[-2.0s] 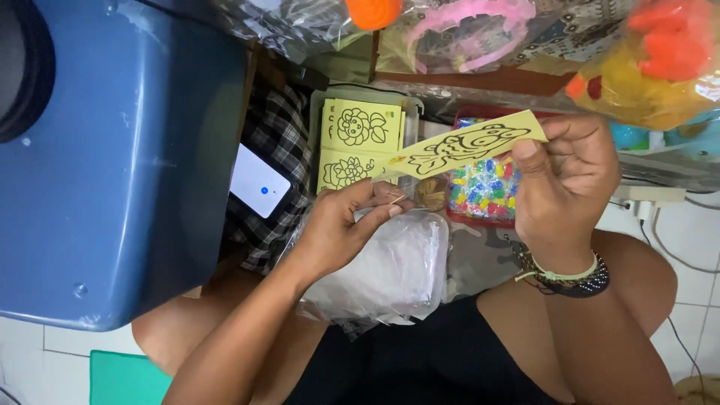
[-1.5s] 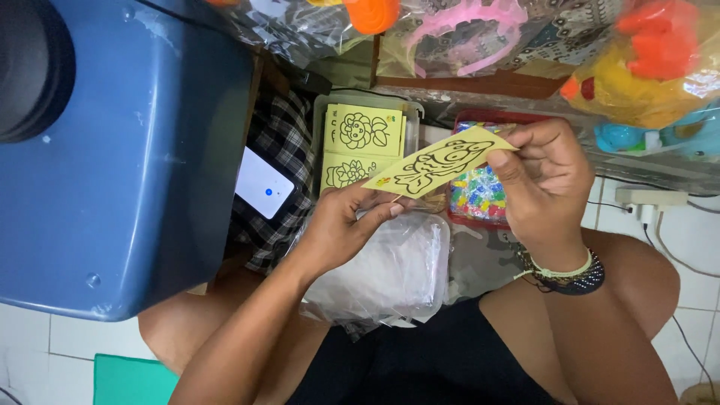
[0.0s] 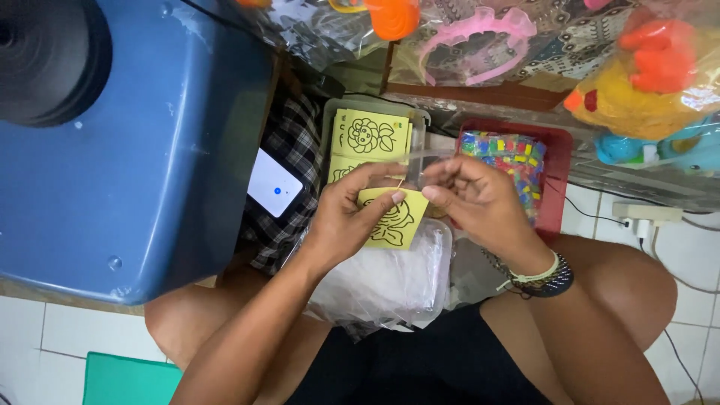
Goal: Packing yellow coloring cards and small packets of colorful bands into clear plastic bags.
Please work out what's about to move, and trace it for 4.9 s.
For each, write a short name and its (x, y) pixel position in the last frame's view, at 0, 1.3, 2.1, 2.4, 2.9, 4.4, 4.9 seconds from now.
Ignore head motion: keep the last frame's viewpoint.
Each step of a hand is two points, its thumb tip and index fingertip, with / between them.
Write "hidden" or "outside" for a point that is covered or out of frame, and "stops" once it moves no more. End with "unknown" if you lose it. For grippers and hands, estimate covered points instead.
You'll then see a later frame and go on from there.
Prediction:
yellow fish coloring card: (391, 217) (397, 201) (394, 197) (398, 200) (403, 218) (403, 213) (413, 206)
clear plastic bag: (396, 200) (401, 184) (399, 181) (402, 183) (411, 206) (408, 199) (413, 199)
small packet of colorful bands: hidden hidden hidden (512, 176) (455, 205) (390, 192) (388, 199)
left hand: (401, 195)/(405, 168) (390, 194)/(398, 183) (390, 193)/(396, 181) (394, 195)/(395, 180) (392, 221)/(395, 207) (397, 209)/(401, 200) (403, 207)/(407, 186)
right hand: (424, 196)/(429, 171) (499, 199)/(495, 187) (505, 189)/(497, 183) (512, 190)/(512, 172) (452, 213)/(448, 203) (437, 199)/(437, 166) (444, 188)/(432, 194)

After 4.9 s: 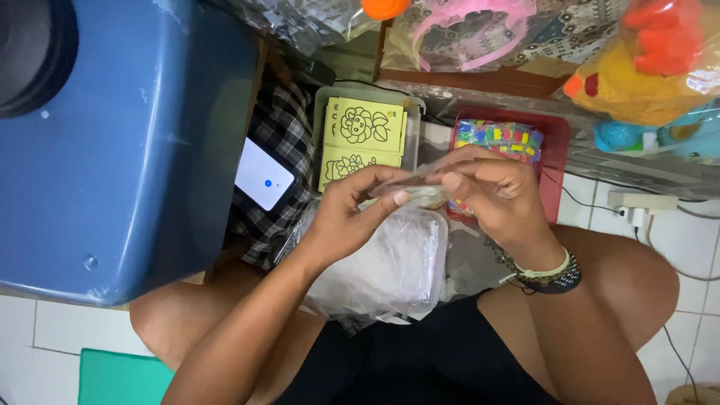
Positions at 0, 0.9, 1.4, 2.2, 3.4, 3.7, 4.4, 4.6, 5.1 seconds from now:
yellow fish coloring card: (414, 196) (405, 190) (406, 191) (406, 189) (458, 185) (477, 190) (542, 175) (539, 179) (540, 192)
clear plastic bag: (414, 188) (411, 172) (410, 177) (406, 189) (458, 185) (477, 190) (542, 175) (539, 179) (540, 192)
small packet of colorful bands: (388, 189) (382, 202) (385, 204) (387, 200) (446, 201) (468, 204) (532, 189) (531, 195) (531, 208)
left hand: (404, 196)/(408, 176) (384, 180)/(393, 154) (385, 175)/(392, 157) (391, 177)/(392, 167) (382, 218)/(385, 203) (368, 256)/(372, 233) (351, 259)/(365, 249) (356, 259)/(368, 248) (375, 251)/(376, 241)
right hand: (446, 177)/(433, 183) (445, 183)/(442, 134) (437, 176)/(432, 160) (433, 172)/(434, 169) (480, 174)/(484, 175) (496, 184)/(503, 189) (569, 170)/(570, 173) (565, 175)/(567, 177) (571, 194)/(576, 189)

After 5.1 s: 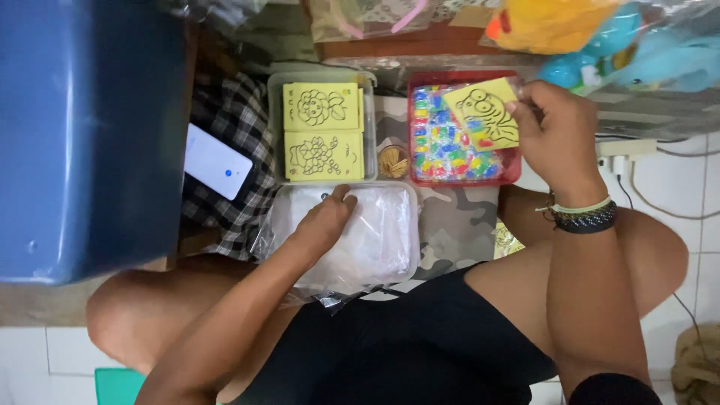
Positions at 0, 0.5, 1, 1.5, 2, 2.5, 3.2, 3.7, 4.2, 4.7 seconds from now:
yellow fish coloring card: (486, 114) outside (582, 353) (549, 306) (547, 288) (556, 285) (559, 271) hidden hidden hidden
clear plastic bag: (486, 114) outside (582, 353) (549, 306) (547, 288) (556, 285) (559, 271) hidden hidden hidden
small packet of colorful bands: (478, 133) (689, 235) (573, 360) hidden hidden hidden hidden hidden hidden hidden
clear plastic bag: hidden hidden hidden hidden hidden hidden hidden hidden (339, 255) (334, 231)
left hand: (346, 214)/(346, 205) (328, 226)/(351, 218) (346, 234)/(356, 214) (350, 257)/(355, 232) (349, 254)/(349, 230) (349, 257)/(351, 233) (349, 255)/(352, 229) (322, 237)/(320, 228) (334, 238)/(341, 230) (296, 215)/(303, 211)
right hand: (516, 107)/(519, 100) outside (604, 372)/(614, 371) (558, 310)/(560, 311) (531, 293)/(529, 293) (542, 291)/(538, 281) (539, 278)/(555, 276) (633, 273)/(649, 267) (355, 242)/(348, 195) (350, 213)/(360, 182)

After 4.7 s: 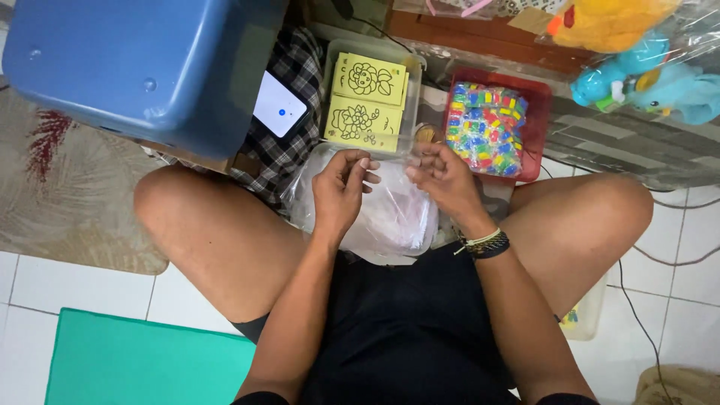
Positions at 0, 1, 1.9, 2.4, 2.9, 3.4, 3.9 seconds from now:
clear plastic bag: (389, 186) (404, 184) (402, 192) (409, 183) (405, 183) (407, 187) (413, 184)
left hand: (362, 161)/(368, 159) (361, 156)/(337, 128) (401, 183)/(395, 172) (402, 183)/(405, 171) (395, 179)/(402, 167) (402, 183)/(404, 169) (404, 178)/(406, 165)
right hand: (407, 172)/(419, 147) (455, 149)/(453, 151) (408, 187)/(408, 172) (410, 183)/(411, 163) (415, 176)/(416, 159) (409, 186)/(409, 170) (426, 163)/(429, 148)

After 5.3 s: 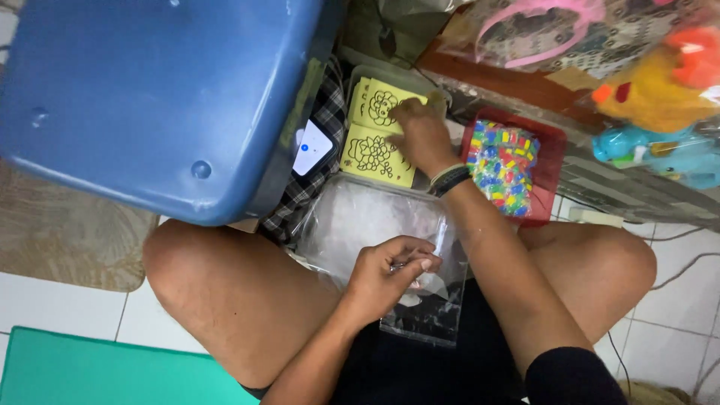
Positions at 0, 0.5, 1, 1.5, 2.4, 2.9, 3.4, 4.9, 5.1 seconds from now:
clear plastic bag: (425, 287) (423, 284) (428, 280) (434, 280) (410, 153) (404, 141) (393, 133) (447, 145) (442, 156)
yellow smiling flower coloring card: (388, 107) (388, 107) (388, 107) (388, 107) (401, 105) (403, 112) (395, 125) (486, 74) (476, 105)
left hand: (434, 266)/(440, 250) (430, 259)/(437, 242) (433, 259)/(440, 242) (438, 258)/(443, 242) (425, 158)/(427, 141) (418, 144)/(423, 136) (401, 132)/(407, 121) (433, 149)/(425, 125) (438, 176)/(445, 124)
right hand: (392, 141)/(389, 115) (394, 121)/(392, 119) (392, 126)/(395, 88) (406, 122)/(381, 88) (439, 143)/(433, 124) (434, 145)/(427, 110) (423, 152)/(428, 131) (540, 102)/(529, 113) (531, 129)/(529, 142)

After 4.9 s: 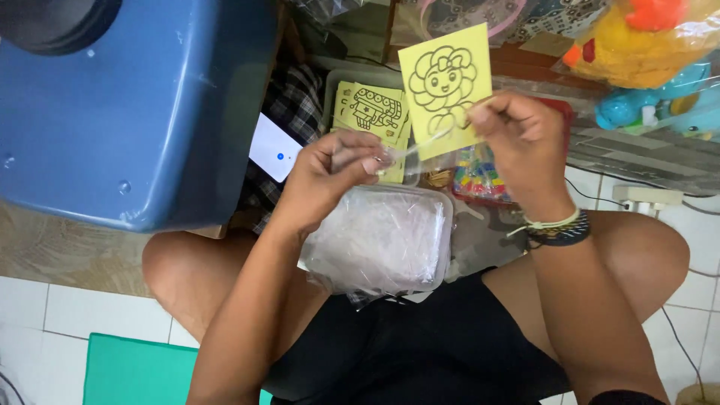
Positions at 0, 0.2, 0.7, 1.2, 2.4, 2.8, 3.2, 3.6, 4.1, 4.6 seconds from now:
clear plastic bag: (394, 158) (382, 168) (402, 178) (402, 176) (386, 191) (432, 144) (386, 191) (416, 145) (398, 155) (401, 190)
yellow smiling flower coloring card: (447, 89) (438, 119) (402, 154) (423, 118) (397, 174) (432, 153) (424, 146) (416, 139) (406, 147) (456, 112)
left hand: (378, 163)/(373, 142) (374, 186)/(387, 138) (401, 193)/(403, 180) (396, 182)/(402, 167) (381, 154)/(377, 144) (384, 157)/(355, 124) (380, 161)/(388, 147) (388, 169)/(405, 164) (383, 159)/(386, 144) (402, 183)/(400, 187)
right hand: (478, 108)/(473, 120) (469, 134)/(471, 147) (426, 161)/(426, 168) (452, 139)/(444, 139) (405, 193)/(406, 180) (432, 158)/(436, 162) (385, 194)/(392, 193) (431, 183)/(428, 161) (429, 167)/(418, 155) (464, 153)/(521, 81)

